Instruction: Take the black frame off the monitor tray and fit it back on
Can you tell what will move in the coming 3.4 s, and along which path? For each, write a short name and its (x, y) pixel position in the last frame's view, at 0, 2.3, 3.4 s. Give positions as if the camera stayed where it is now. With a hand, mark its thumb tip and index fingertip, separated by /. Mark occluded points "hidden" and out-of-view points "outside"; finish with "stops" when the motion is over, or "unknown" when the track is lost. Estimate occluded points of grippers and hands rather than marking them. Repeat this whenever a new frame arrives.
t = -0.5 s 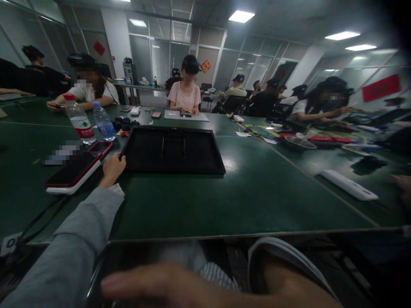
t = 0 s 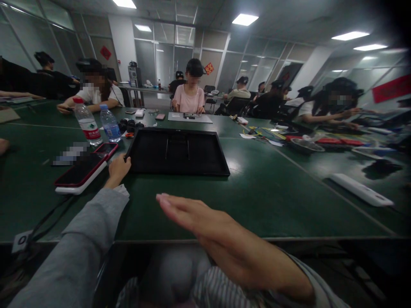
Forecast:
left hand: (129, 158)/(126, 156) (155, 146)/(158, 141) (135, 154)/(133, 154)
right hand: (194, 251)/(162, 214) (144, 195)/(127, 181) (223, 158)/(224, 150)

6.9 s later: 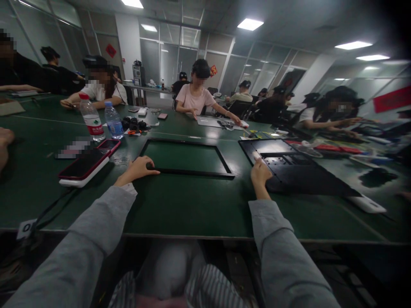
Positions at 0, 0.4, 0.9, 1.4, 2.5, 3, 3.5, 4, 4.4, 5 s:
black rectangular monitor frame: (184, 157) (184, 152) (185, 132) (184, 122) (191, 145) (189, 150) (186, 151) (183, 153) stops
black plastic monitor tray: (286, 165) (287, 165) (284, 163) (238, 152) (187, 157) stops
left hand: (161, 171)/(153, 167) (158, 164)/(148, 163) (151, 153)/(146, 156) (149, 150)/(143, 152) (160, 160)/(156, 158) (161, 158)/(154, 164) (143, 152)/(141, 151) (138, 152)/(137, 152) (136, 150)/(134, 157) (158, 152)/(154, 142)
right hand: (259, 160)/(254, 159) (302, 183)/(333, 190) (286, 182)/(313, 185) (250, 165)/(265, 163) (234, 165)/(233, 156) (231, 165)/(231, 157) (229, 164)/(230, 157) (227, 163)/(230, 159) (226, 159)/(226, 157) (202, 161)/(205, 149)

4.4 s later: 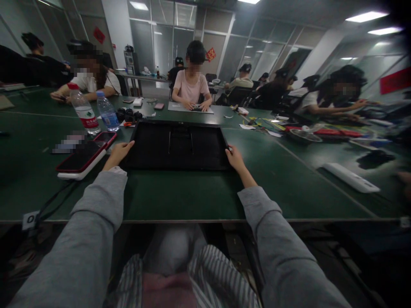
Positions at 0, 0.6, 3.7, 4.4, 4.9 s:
black rectangular monitor frame: (179, 145) (181, 146) (254, 120) (183, 136) (180, 145)
left hand: (134, 142)/(132, 150) (155, 143)/(151, 133) (138, 144)/(133, 146) (139, 138)/(137, 143) (136, 149)/(135, 152)
right hand: (224, 147)/(225, 145) (200, 150)/(203, 138) (259, 143)/(276, 130) (230, 145)/(238, 136) (226, 155)/(225, 147)

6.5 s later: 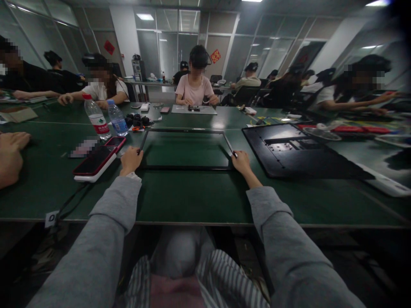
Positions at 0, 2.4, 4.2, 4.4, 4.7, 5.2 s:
black rectangular monitor frame: (185, 149) (190, 130) (184, 139) (184, 141) (184, 144) (185, 145)
left hand: (143, 151)/(142, 151) (158, 152)/(154, 152) (154, 164)/(149, 161) unknown
right hand: (232, 155)/(232, 152) (305, 157)/(337, 155) (228, 148)/(228, 139) (228, 148)/(229, 139) (230, 150)/(230, 141) (229, 152)/(230, 144)

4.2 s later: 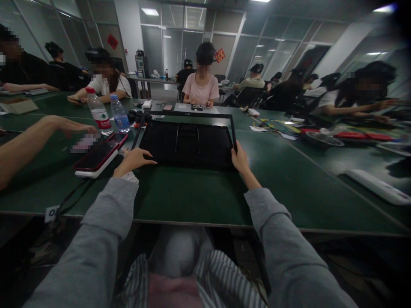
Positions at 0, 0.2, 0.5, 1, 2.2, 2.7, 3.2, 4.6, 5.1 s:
black rectangular monitor frame: (187, 138) (187, 140) (187, 143) (187, 144) (187, 144) (187, 144) (186, 146) hidden (303, 156)
black plastic monitor tray: (187, 144) (187, 144) (187, 144) (187, 144) (187, 144) (187, 144) (187, 144) hidden (299, 156)

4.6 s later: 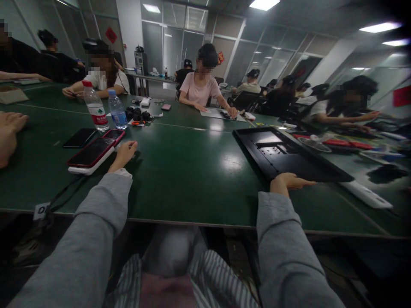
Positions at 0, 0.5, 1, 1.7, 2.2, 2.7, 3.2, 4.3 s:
black rectangular monitor frame: hidden (295, 160) (277, 131) (193, 127) (184, 142) (183, 148) stops
left hand: (136, 144)/(137, 143) (137, 144)/(138, 144) (138, 144)/(139, 144) (138, 136)/(133, 129) (138, 145)/(137, 146) (139, 149)/(139, 147) (141, 151)/(139, 150) (163, 164)/(157, 158)

